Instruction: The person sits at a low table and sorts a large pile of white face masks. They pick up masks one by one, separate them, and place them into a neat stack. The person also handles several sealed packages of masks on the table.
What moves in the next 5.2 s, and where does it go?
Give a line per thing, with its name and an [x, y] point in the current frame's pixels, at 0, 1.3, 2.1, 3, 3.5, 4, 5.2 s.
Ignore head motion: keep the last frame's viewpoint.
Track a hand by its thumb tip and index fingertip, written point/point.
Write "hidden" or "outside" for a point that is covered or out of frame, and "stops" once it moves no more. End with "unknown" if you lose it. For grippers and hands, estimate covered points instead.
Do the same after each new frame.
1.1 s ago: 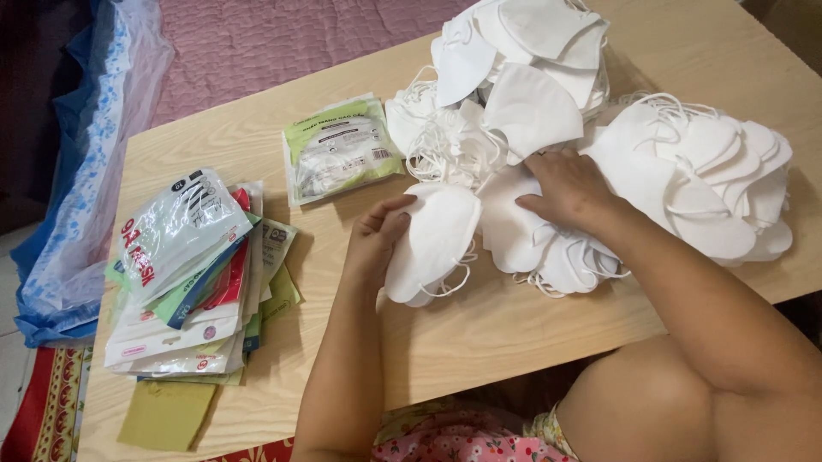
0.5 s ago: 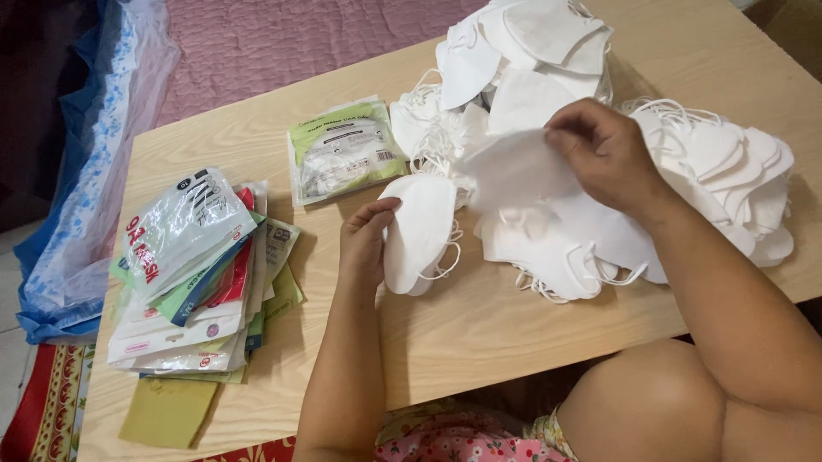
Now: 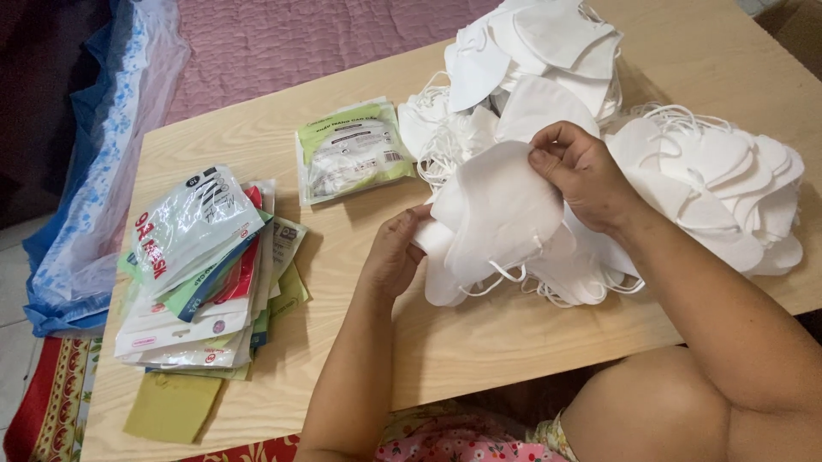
stack of white face masks: [450, 254] [446, 239] [454, 244] [448, 269] [456, 269] [448, 259] [461, 209]
white face mask: hidden [521, 250] [460, 237] hidden hidden hidden hidden
white face mask: hidden hidden hidden [509, 256] [495, 230] [504, 238] hidden
left hand: [416, 210]/[436, 206] [431, 208]/[424, 217] [444, 220]/[439, 209] [440, 215]/[443, 204] [434, 216]/[434, 198] [431, 213]/[432, 195] [456, 215]/[456, 215]
right hand: [532, 151]/[534, 144] [521, 191]/[520, 185] [489, 186]/[493, 183] [515, 194]/[514, 194] [529, 175]/[525, 166] [518, 179]/[518, 173] [498, 198]/[505, 161]

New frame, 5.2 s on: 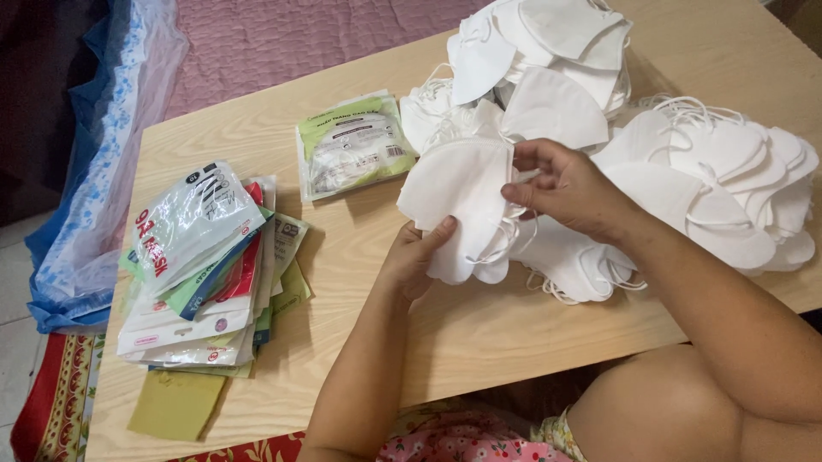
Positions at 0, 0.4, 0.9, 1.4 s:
stack of white face masks: [462, 205] [481, 247] [463, 237] [474, 249]
white face mask: hidden hidden [520, 246] [509, 260]
left hand: [457, 212]/[457, 211] [487, 245]/[483, 246] [459, 224]/[469, 221] [468, 233]/[480, 233]
right hand: [501, 193]/[507, 156] [484, 215]/[472, 190] [519, 194]/[514, 192] [502, 202]/[495, 194]

